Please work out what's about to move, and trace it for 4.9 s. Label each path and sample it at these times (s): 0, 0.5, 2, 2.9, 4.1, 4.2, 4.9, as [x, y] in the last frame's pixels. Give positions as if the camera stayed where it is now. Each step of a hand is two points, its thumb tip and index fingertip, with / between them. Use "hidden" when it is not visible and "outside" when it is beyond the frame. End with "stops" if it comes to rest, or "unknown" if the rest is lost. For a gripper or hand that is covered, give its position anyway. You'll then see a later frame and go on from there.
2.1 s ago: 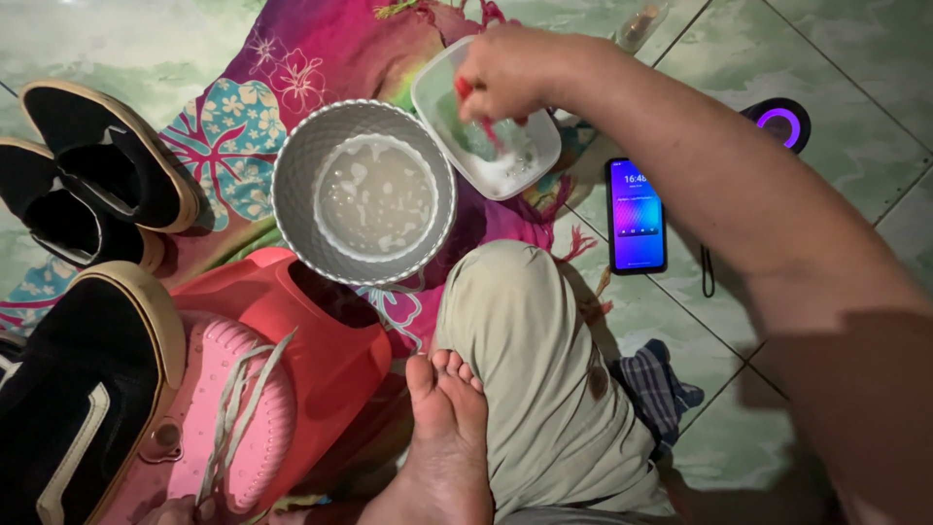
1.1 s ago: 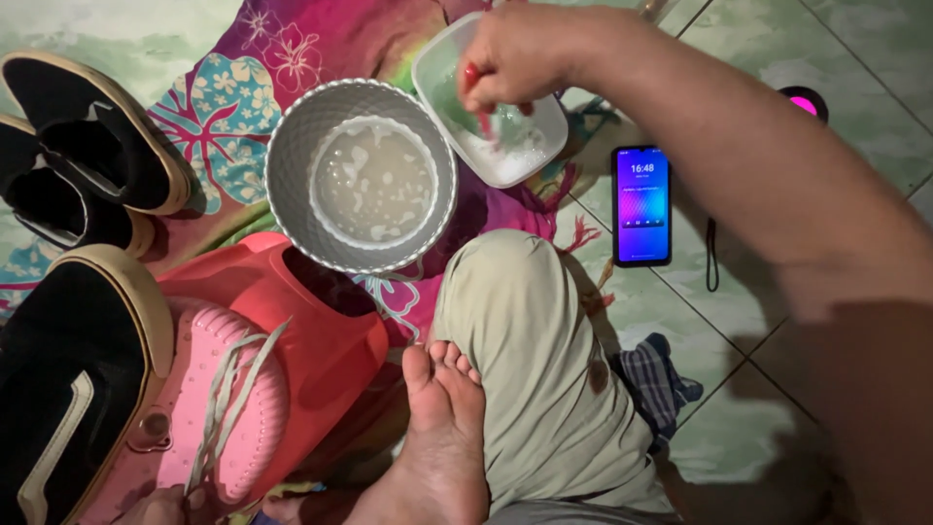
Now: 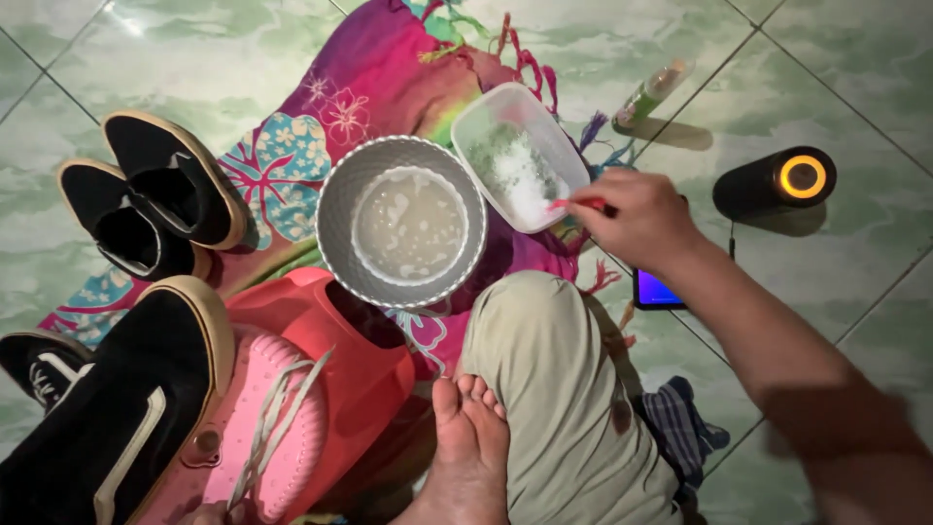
red-pink toothbrush: [577, 206] [555, 170] [566, 216] [325, 518] [359, 445] [383, 420] [367, 477]
off-white shoelace bundle: [268, 435] [266, 422] [277, 415] [277, 437] [277, 483] [272, 471] [270, 446]
left hand: [442, 380]/[464, 395] [431, 390]/[454, 405] [243, 487]/[229, 509] [273, 506]/[299, 521] outside/[298, 512] [304, 514]/[309, 508] [268, 507]/[303, 502]
right hand: [578, 207]/[575, 201] [570, 161]/[563, 156] [594, 255]/[580, 218] [372, 521]/outside [406, 461]/[361, 452] [421, 441]/[386, 425] [398, 493]/[367, 480]

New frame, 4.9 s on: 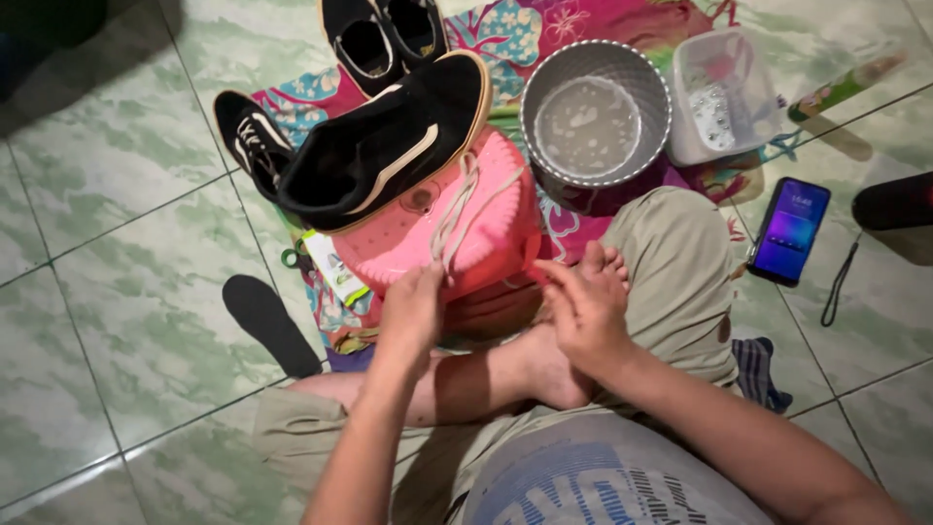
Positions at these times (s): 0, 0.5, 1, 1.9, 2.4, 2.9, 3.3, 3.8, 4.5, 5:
red-pink toothbrush: [534, 264] [525, 216] [499, 230] [490, 241] [466, 271] [480, 267] [520, 216] [532, 201] [550, 196] [617, 195]
off-white shoelace bundle: [452, 226] [438, 243] [445, 247] [428, 262] [440, 237] [448, 244] [446, 255] [443, 250] [467, 232] [486, 176]
left hand: [439, 268]/[450, 288] [430, 282]/[435, 301] [443, 284]/[444, 295] [411, 286]/[431, 299] [428, 283]/[426, 280] [417, 298]/[422, 301] [420, 301]/[420, 302] [421, 303]/[420, 304] [446, 256]/[440, 263] [452, 185]/[460, 184]
right hand: [551, 288]/[536, 264] [557, 244]/[524, 221] [545, 256]/[504, 234] [535, 268]/[494, 245] [512, 300]/[469, 280] [526, 290]/[480, 271] [555, 248]/[521, 221] [571, 236]/[542, 207] [581, 232]/[554, 198] [628, 234]/[628, 201]

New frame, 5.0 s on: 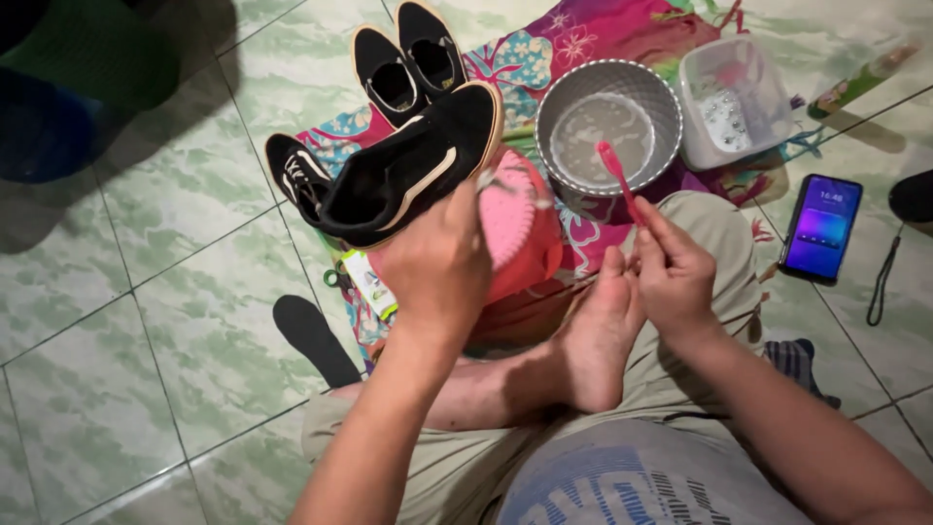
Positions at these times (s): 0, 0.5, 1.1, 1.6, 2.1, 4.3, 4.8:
red-pink toothbrush: [630, 195] [542, 234] [527, 214] [523, 236] [517, 240] hidden hidden
off-white shoelace bundle: [493, 182] [459, 248] [470, 250] [472, 254] [470, 256] hidden [461, 268]
left hand: [462, 192]/[469, 191] [435, 292]/[432, 307] [444, 300]/[456, 310] [442, 302]/[451, 308] [442, 306]/[451, 312] [477, 287]/[489, 278] [444, 305]/[449, 310]
right hand: [644, 234]/[641, 201] [569, 260]/[541, 238] [571, 237]/[527, 216] [571, 263]/[525, 236] [561, 263]/[518, 241] unknown

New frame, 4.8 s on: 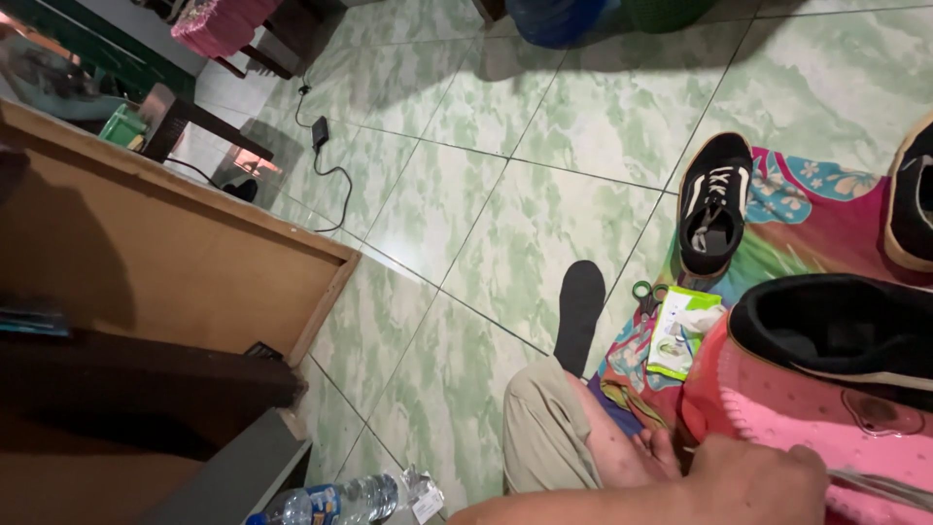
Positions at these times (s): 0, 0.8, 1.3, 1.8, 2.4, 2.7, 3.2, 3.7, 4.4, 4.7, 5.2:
red-pink toothbrush: hidden outside outside outside outside outside outside [909, 508] outside outside outside
off-white shoelace bundle: [872, 486] [926, 488] [896, 475] [885, 465] [872, 457] [885, 443] [889, 453] [872, 446] [894, 466] [893, 465] [901, 466]
left hand: [807, 492]/[789, 487] [823, 472]/[801, 487] [812, 471]/[810, 503] [818, 461]/[820, 487] [812, 450]/[818, 476] [811, 441]/[816, 466] [802, 444]/[798, 461] [764, 437]/[769, 432] [784, 443]/[788, 440] [786, 445]/[789, 444] [787, 447]/[788, 451]

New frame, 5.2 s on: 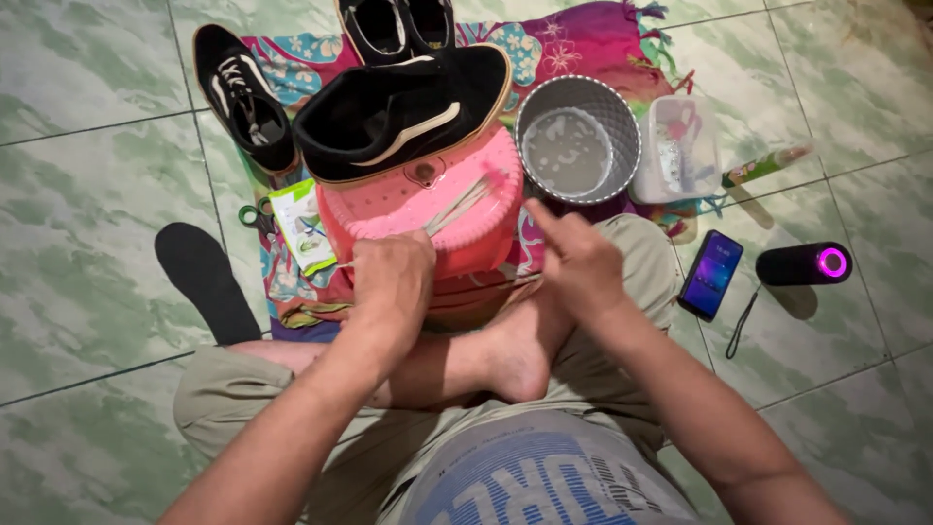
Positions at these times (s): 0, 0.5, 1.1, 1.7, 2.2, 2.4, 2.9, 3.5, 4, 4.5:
red-pink toothbrush: [523, 200] [539, 197] [516, 215] [545, 201] [546, 203] [567, 207] [533, 201] [524, 200] [468, 281] [535, 240]
off-white shoelace bundle: [452, 211] [454, 213] [444, 219] [452, 220] [462, 220] [482, 215] [450, 235] [444, 235] [498, 249] [500, 291]
left hand: [401, 250]/[405, 253] [398, 254]/[402, 258] [387, 259]/[392, 265] [395, 260]/[400, 268] [403, 262]/[404, 267] [444, 237]/[446, 257] [414, 267]/[415, 276] [405, 269]/[403, 278] [463, 298]/[460, 327] [481, 325]/[479, 298]
right hand: [545, 248]/[521, 207] [561, 242]/[542, 206] [538, 261]/[517, 222] [556, 241]/[547, 212] [565, 239]/[553, 207] [569, 240]/[568, 207] [556, 238]/[538, 210] [552, 239]/[527, 207] [487, 317]/[474, 269] [515, 303]/[499, 277]

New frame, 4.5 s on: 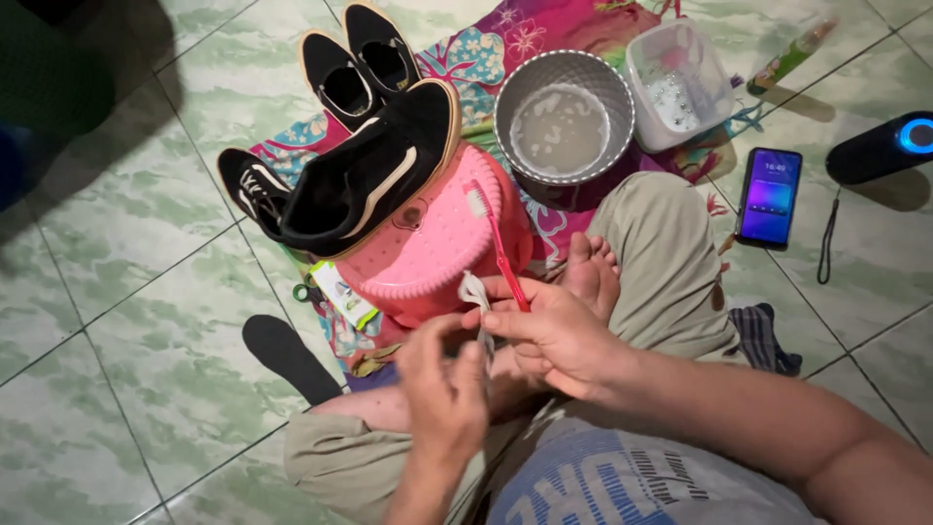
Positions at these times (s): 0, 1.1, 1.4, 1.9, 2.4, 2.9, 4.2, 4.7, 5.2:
red-pink toothbrush: [500, 251] [503, 220] [475, 268] [482, 268] [475, 279] [488, 251] [603, 182] [694, 98] [683, 89]
off-white shoelace bundle: [480, 309] [454, 247] [456, 243] [456, 242] [453, 243] [454, 244] [445, 236] [443, 236] [432, 237]
left hand: [466, 347]/[461, 321] [435, 285]/[439, 302] [433, 287]/[441, 301] [441, 288]/[455, 296] [443, 289]/[454, 295] [441, 288]/[453, 296] [421, 272]/[424, 286] [415, 272]/[414, 289] [409, 278]/[405, 290]
right hand: [493, 317]/[480, 294] [546, 248]/[511, 216] [531, 277]/[486, 259] [539, 281]/[489, 256] [527, 288]/[480, 266] [539, 272]/[493, 248] [623, 216]/[612, 185] [718, 102]/[718, 104] [691, 99]/[708, 84]

